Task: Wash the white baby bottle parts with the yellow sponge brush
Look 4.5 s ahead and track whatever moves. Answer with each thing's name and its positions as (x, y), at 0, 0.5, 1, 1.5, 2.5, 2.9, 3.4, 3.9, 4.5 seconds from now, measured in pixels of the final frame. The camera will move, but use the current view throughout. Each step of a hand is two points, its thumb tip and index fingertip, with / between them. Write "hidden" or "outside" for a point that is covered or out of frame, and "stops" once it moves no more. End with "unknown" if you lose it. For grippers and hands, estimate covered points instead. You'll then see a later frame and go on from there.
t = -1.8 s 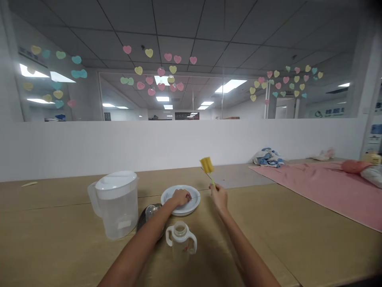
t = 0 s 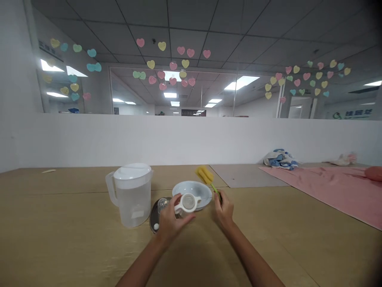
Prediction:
clear baby bottle with white handles: (184, 206) (169, 194) (169, 195) (169, 195) (175, 195) (172, 192) (176, 195) (195, 220) (195, 225)
yellow sponge brush: (210, 183) (198, 192) (194, 197) (193, 196) (190, 198) (195, 194) (218, 190) (216, 198) (213, 206)
left hand: (193, 215)/(182, 195) (171, 197)/(173, 188) (170, 197)/(177, 189) (171, 196)/(177, 187) (177, 200)/(187, 193) (171, 196)/(181, 188) (181, 198)/(175, 187) (202, 226)/(191, 208) (170, 198)/(170, 200)
right hand: (216, 194)/(213, 192) (216, 197)/(209, 190) (214, 202)/(203, 196) (215, 199)/(203, 194) (204, 199)/(196, 195) (214, 193)/(204, 190) (226, 202)/(223, 198) (217, 207)/(216, 199) (213, 192)/(211, 195)

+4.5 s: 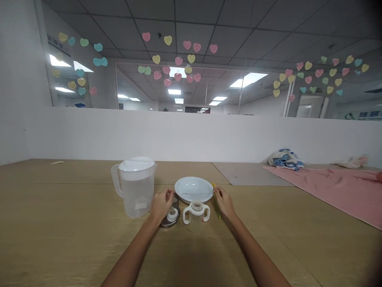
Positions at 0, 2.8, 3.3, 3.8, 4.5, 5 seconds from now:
thin wire cleaning brush: (198, 194) hidden (200, 195) (201, 194) (202, 191) (207, 191)
clear silicone bottle nipple: (171, 194) (176, 188) (183, 194) (189, 201) (187, 197) (190, 197)
left hand: (173, 192)/(173, 195) (179, 189)/(180, 186) (185, 195)/(188, 194) (187, 200)/(190, 203) (186, 198)/(189, 199) (187, 199)/(189, 199)

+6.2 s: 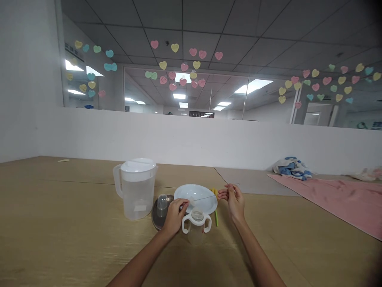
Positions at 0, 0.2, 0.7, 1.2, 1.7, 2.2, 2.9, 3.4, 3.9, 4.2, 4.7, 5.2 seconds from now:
right hand: (230, 185)/(226, 187) (229, 185)/(225, 187) (229, 185)/(226, 188) (230, 186)/(227, 189) (230, 186)/(227, 189) (230, 186)/(227, 188) (231, 186)/(228, 189) (232, 187)/(228, 189) (232, 188)/(227, 191) (232, 187)/(228, 189) (231, 189)/(227, 190) (223, 194)/(219, 194)

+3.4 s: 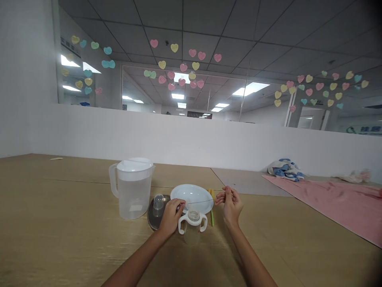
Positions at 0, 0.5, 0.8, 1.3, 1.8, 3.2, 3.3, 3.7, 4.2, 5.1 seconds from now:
thin wire cleaning brush: (205, 201) (204, 202) (204, 200) (203, 201) (200, 202) (191, 204) (191, 204) hidden hidden hidden
left hand: (184, 203)/(187, 205) (184, 203)/(187, 205) (185, 204)/(187, 206) (183, 203)/(186, 204) (184, 203)/(187, 205) (185, 201)/(188, 203) (184, 200)/(187, 201) (185, 201)/(187, 202) (186, 203)/(189, 205) (193, 212)/(189, 194)
right hand: (227, 187)/(224, 190) (228, 188)/(223, 191) (227, 187)/(224, 189) (227, 189)/(223, 190) (219, 194)/(216, 194) (205, 206)/(196, 204) (208, 204)/(197, 202) (200, 197)/(191, 194) (198, 200)/(187, 203) (192, 203)/(189, 202)

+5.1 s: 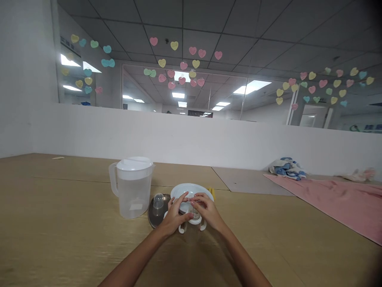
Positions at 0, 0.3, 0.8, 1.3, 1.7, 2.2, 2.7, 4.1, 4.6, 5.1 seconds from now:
thin wire cleaning brush: hidden hidden hidden hidden hidden (199, 195) (206, 190) hidden hidden hidden
clear silicone bottle nipple: (190, 197) (190, 196) (190, 196) (190, 196) (191, 196) (191, 197) (198, 198) stops
left hand: (193, 211)/(189, 193) (193, 213)/(188, 192) (195, 215)/(187, 192) (193, 212)/(188, 193) (194, 212)/(189, 193) (185, 199)/(187, 193) (193, 203)/(195, 198) (192, 200)/(196, 204) stops
right hand: (192, 202)/(190, 201) (192, 202)/(189, 199) (192, 202)/(189, 198) (193, 201)/(188, 198) (194, 201)/(190, 198) (197, 197)/(194, 196) (203, 193)/(200, 192) (197, 198)/(195, 198) (206, 195)/(199, 199) (211, 192)/(201, 198)

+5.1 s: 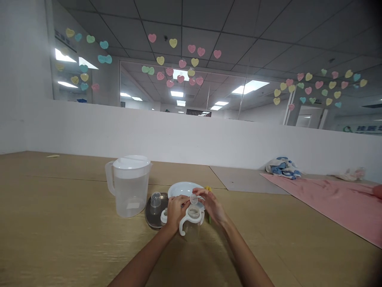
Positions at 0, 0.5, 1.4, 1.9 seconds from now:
right hand: (208, 191)/(198, 197) (206, 192)/(198, 188) (192, 201)/(193, 199) (201, 193)/(200, 194)

